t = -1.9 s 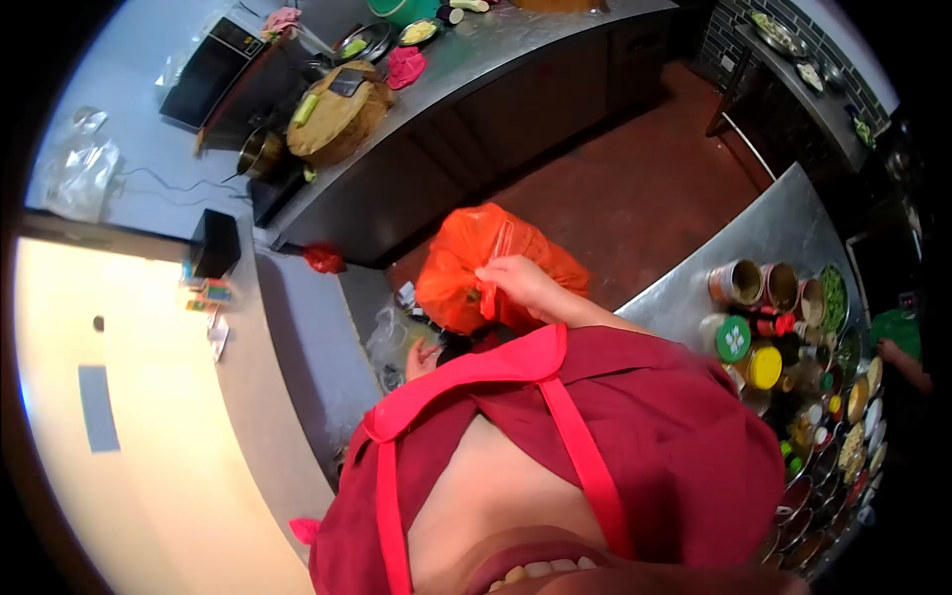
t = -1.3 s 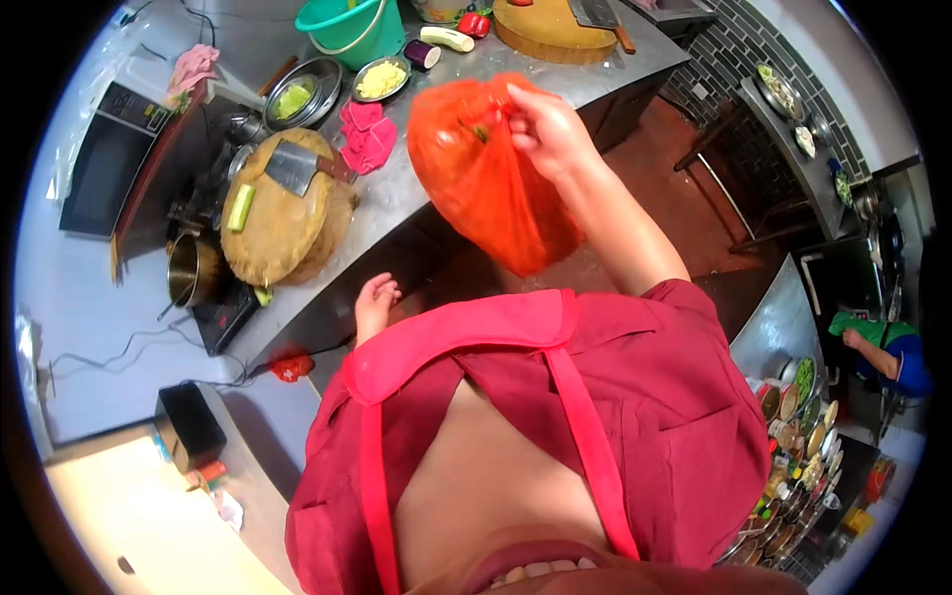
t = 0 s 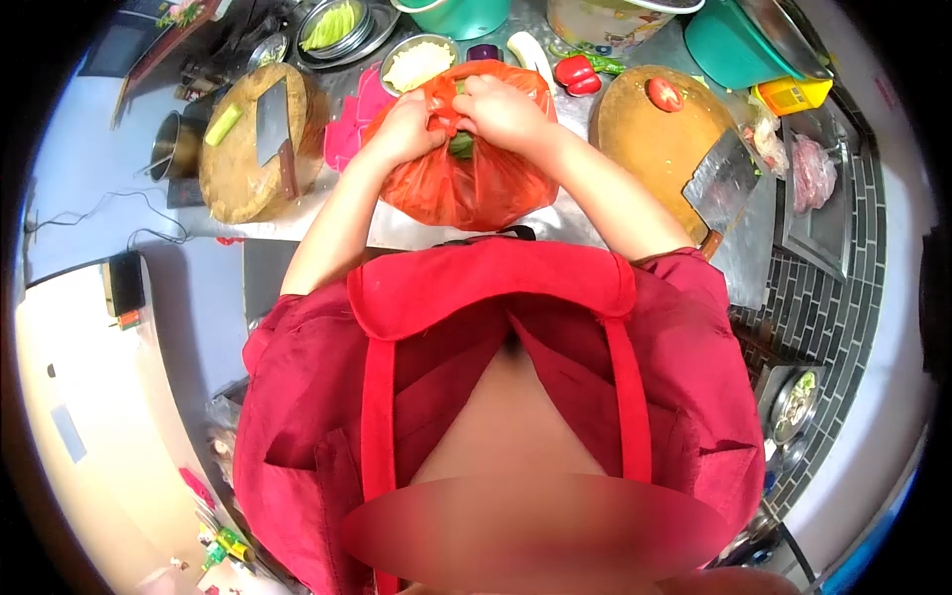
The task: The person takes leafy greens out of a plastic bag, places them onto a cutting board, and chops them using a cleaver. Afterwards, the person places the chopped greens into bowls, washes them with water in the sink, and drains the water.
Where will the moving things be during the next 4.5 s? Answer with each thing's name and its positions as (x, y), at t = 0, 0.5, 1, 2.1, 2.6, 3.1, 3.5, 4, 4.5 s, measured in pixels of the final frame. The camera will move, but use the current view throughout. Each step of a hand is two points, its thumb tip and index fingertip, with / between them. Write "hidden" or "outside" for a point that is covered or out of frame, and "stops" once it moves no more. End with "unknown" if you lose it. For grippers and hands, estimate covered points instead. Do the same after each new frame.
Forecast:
orange plastic bag: (464, 156) (471, 165) (453, 169) (477, 162) (474, 157) (484, 145) (484, 145) (477, 159) (448, 140)
bunch of leafy greens: (461, 141) (469, 146) (447, 137) (484, 110) (500, 114) (507, 121) (508, 119) (379, 70) (350, 34)
tomato half: (665, 94) (665, 94) (665, 94) (665, 94) (665, 94) (657, 87) (584, 104) hidden hidden
left hand: (441, 131)/(445, 109) (447, 136)/(447, 129) (373, 162)/(371, 158) (471, 142)/(458, 103) (495, 147)/(492, 77) (470, 123)/(503, 82) (480, 143)/(497, 74) (394, 100)/(353, 26) (247, 19)/outside
right hand: (466, 118)/(468, 112) (479, 126)/(489, 125) (510, 114)/(503, 96) (536, 89)/(535, 72) (525, 134)/(519, 98) (650, 100)/(671, 75) (586, 113)/(591, 88) (573, 105)/(576, 90) (699, 229)/(727, 224)

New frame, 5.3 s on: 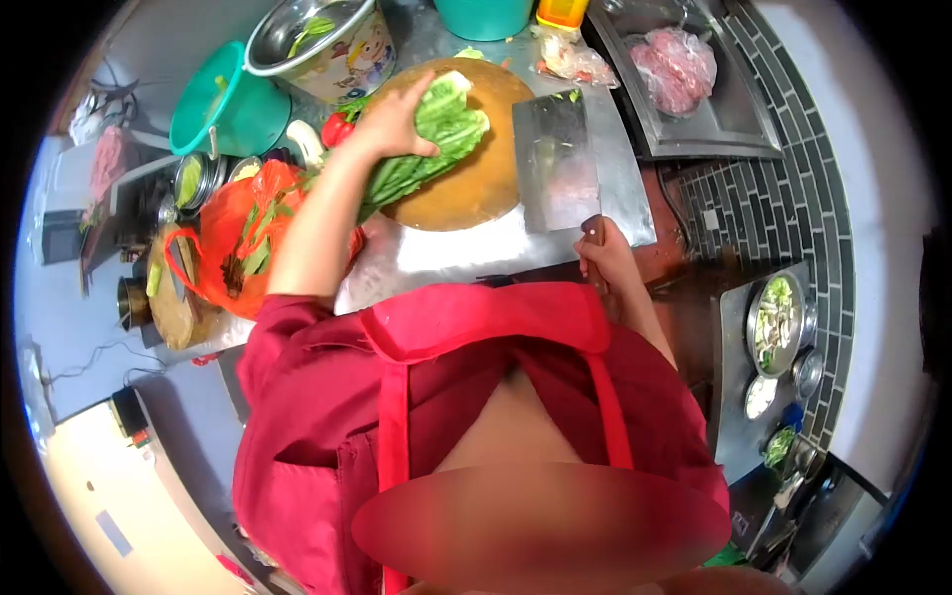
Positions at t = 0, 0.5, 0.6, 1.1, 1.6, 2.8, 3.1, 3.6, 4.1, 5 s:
bunch of leafy greens: (414, 149) (392, 158) (391, 159) (388, 162) (384, 161) (341, 271) (341, 271) (341, 271) (341, 271) (389, 123)
cleaver with wooden handle: (556, 164) (544, 161) (540, 157) (493, 138) (479, 123) (547, 156) (559, 139) (543, 108) (529, 134) (533, 138)
stem ends of greens: hidden hidden hidden hidden hidden (451, 171) (370, 336) (236, 476) hidden hidden
left hand: (429, 152)/(428, 76) (468, 166)/(455, 109) (467, 168)/(455, 111) (466, 165)/(450, 113) (463, 172)/(452, 118) (463, 188)/(465, 168) (353, 326)/(361, 316) (244, 466)/(252, 468) (382, 243)/(362, 206) (445, 188)/(449, 166)
right hand: (577, 244)/(584, 229) (564, 219)/(575, 215) (564, 208)/(573, 202) (530, 199)/(539, 192) (506, 168)/(513, 159) (563, 186)/(565, 168) (575, 177)/(576, 162) (586, 166)/(586, 153) (555, 187)/(562, 174) (568, 189)/(575, 176)

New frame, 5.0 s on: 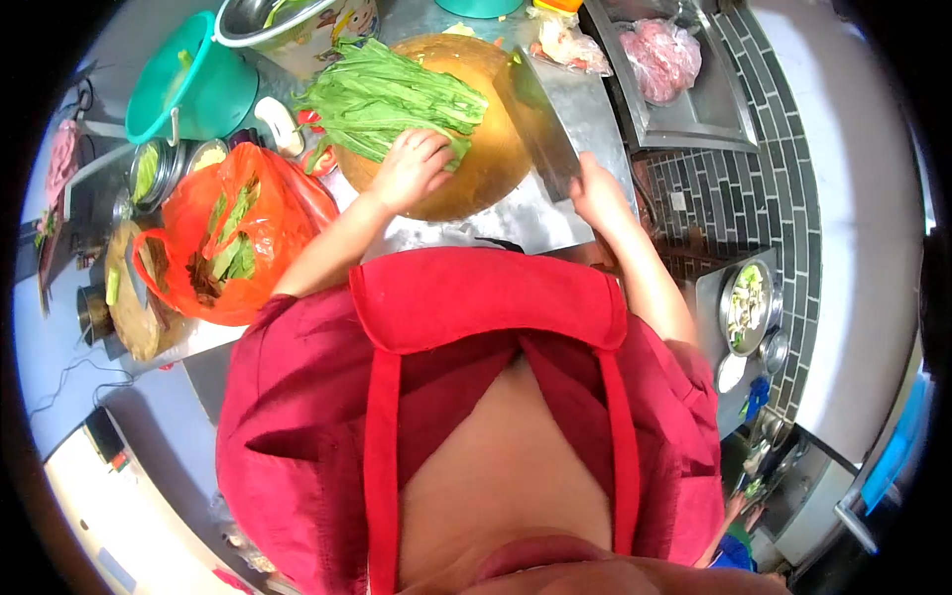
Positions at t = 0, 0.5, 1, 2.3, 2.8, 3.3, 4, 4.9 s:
bunch of leafy greens: (393, 104) (370, 107) (369, 107) (370, 104) (369, 104) (369, 105) (375, 102) (379, 95)
cleaver with wooden handle: (537, 126) (507, 166) (502, 166) (495, 165) (484, 168) (492, 162) (514, 153) (526, 131)
left hand: (445, 176)/(452, 153) (435, 166)/(441, 152) (434, 163)/(436, 148) (434, 163)/(436, 152) (435, 162)/(435, 149) (433, 165)/(433, 155) (436, 161)/(435, 148) (459, 131)/(464, 119)
right hand: (575, 183)/(582, 170) (585, 229)/(588, 213) (577, 222)/(582, 208) (567, 218)/(573, 201) (547, 213)/(553, 200) (564, 215)/(570, 195) (582, 217)/(587, 195) (590, 187)/(597, 170)

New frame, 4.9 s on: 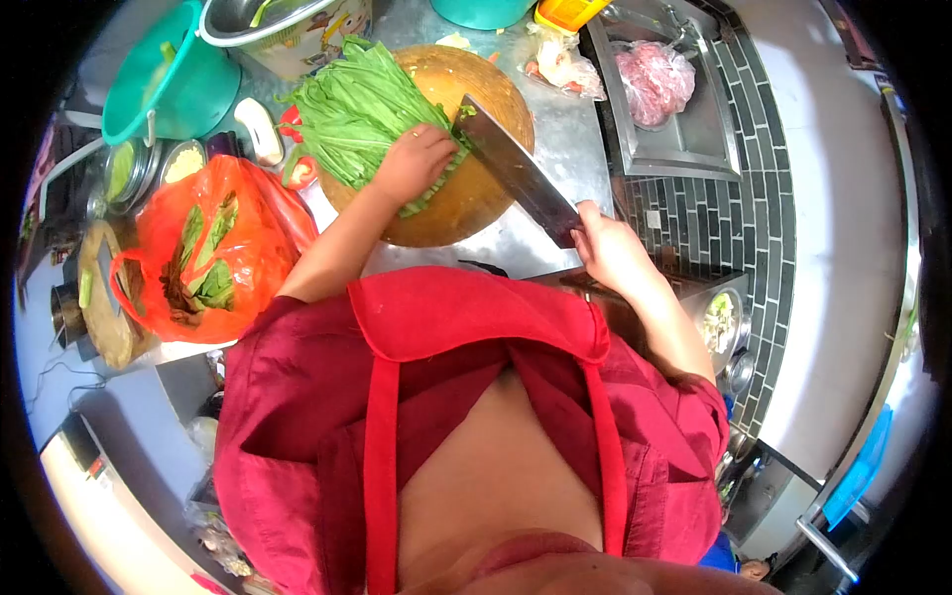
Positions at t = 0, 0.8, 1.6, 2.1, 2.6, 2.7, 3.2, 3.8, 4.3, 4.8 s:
bunch of leafy greens: (369, 119) (365, 116) (362, 117) (360, 116) (367, 120) (380, 121) (392, 138) (420, 160) stops
cleaver with wooden handle: (519, 170) (502, 159) (497, 150) (491, 162) (514, 151) (538, 166) (555, 220) (537, 214) (526, 199) (520, 186)
left hand: (448, 160)/(455, 148) (446, 158)/(446, 148) (444, 159)/(443, 151) (443, 157)/(441, 153) (446, 152)/(444, 138) (442, 152)/(458, 113) (380, 194)/(446, 137) (433, 206)/(461, 133) stops
right hand: (578, 234)/(588, 218) (567, 224)/(572, 206) (562, 215)/(569, 197) (556, 221)/(561, 202) (571, 224)/(577, 203) (580, 240)/(587, 224) (564, 279)/(567, 264) (547, 266)/(545, 249) (532, 251)/(531, 236) (528, 244)/(526, 226)

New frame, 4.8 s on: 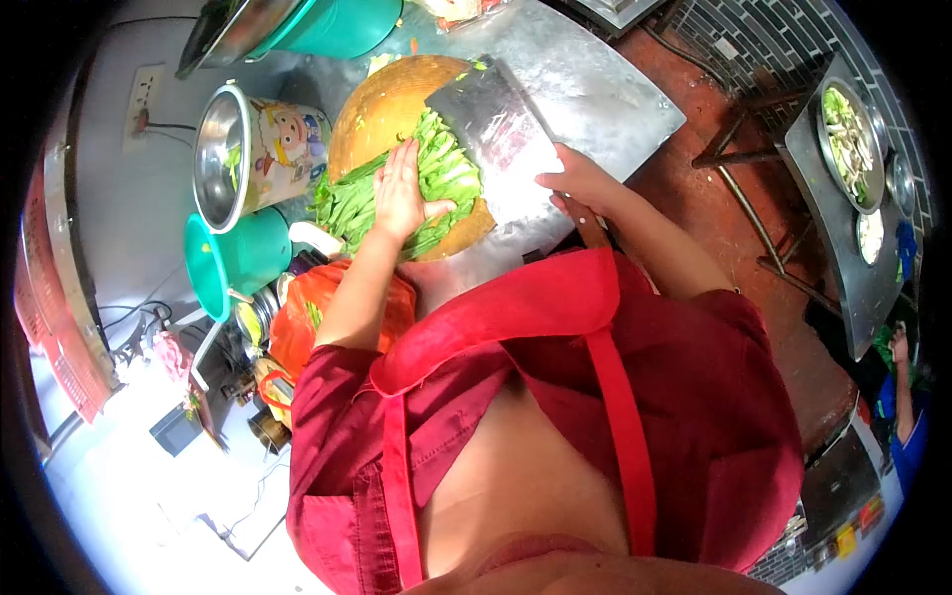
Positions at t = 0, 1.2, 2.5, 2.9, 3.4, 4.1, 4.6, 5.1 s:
bunch of leafy greens: (402, 186) (402, 188) (394, 192) (391, 191) (391, 195) (380, 190) (378, 183) (391, 188)
cleaver with wooden handle: (495, 137) (529, 140) (489, 152) (481, 161) (495, 169) (558, 146) (495, 131) (403, 155)
left hand: (450, 208)/(413, 142) (450, 207)/(412, 141) (448, 202)/(411, 142) (449, 199)/(410, 142) (447, 200)/(405, 142) (438, 208)/(399, 138) (443, 163)/(371, 128) (411, 174)/(364, 151)
right hand: (544, 182)/(540, 163) (575, 189)/(570, 171) (530, 185)/(524, 169) (523, 202)/(518, 186) (543, 200)/(536, 182) (610, 201)/(607, 178) (571, 187)/(573, 163) (498, 187)/(492, 174)

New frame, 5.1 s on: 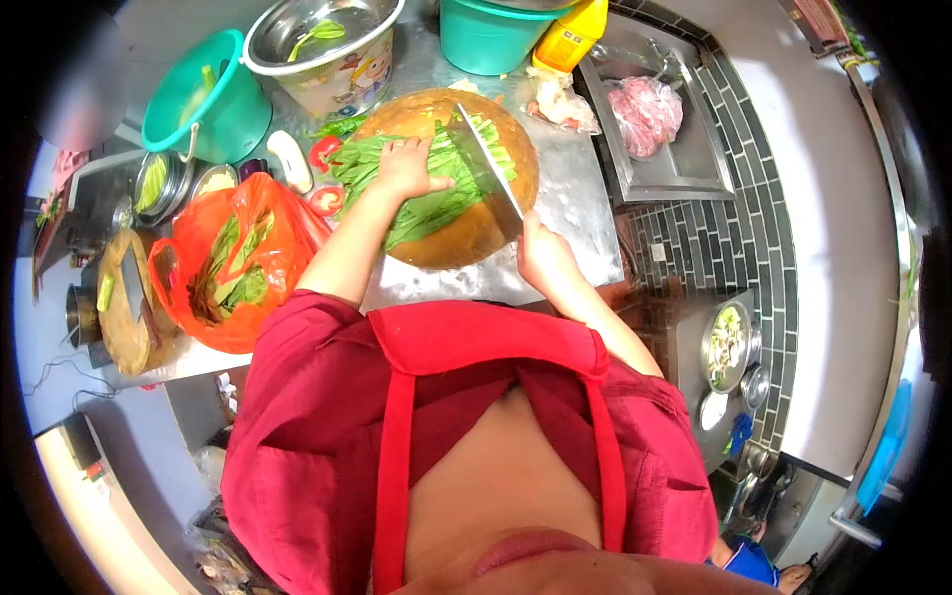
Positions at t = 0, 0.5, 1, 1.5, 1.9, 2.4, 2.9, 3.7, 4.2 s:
bunch of leafy greens: (419, 178) (414, 172) (410, 188) (413, 194) (415, 188) (433, 175) (417, 176) (468, 167) (466, 152)
cleaver with wooden handle: (486, 168) (455, 139) (464, 148) (449, 187) (428, 191) (413, 174) (456, 165) (594, 224) (570, 183)
left hand: (447, 183)/(427, 135) (444, 182)/(432, 141) (446, 192)/(418, 143) (406, 198)/(380, 153) (418, 232)/(389, 173) (423, 242)/(404, 195) (374, 194)/(360, 177) (474, 223)/(454, 150) (436, 182)/(427, 138)
right hand: (530, 241)/(533, 230) (494, 188)/(501, 174) (501, 201)/(509, 188) (500, 242)/(512, 226) (480, 240)/(489, 225) (460, 229)/(466, 212) (491, 230)/(501, 212) (592, 257)/(593, 253) (584, 219)/(592, 215)

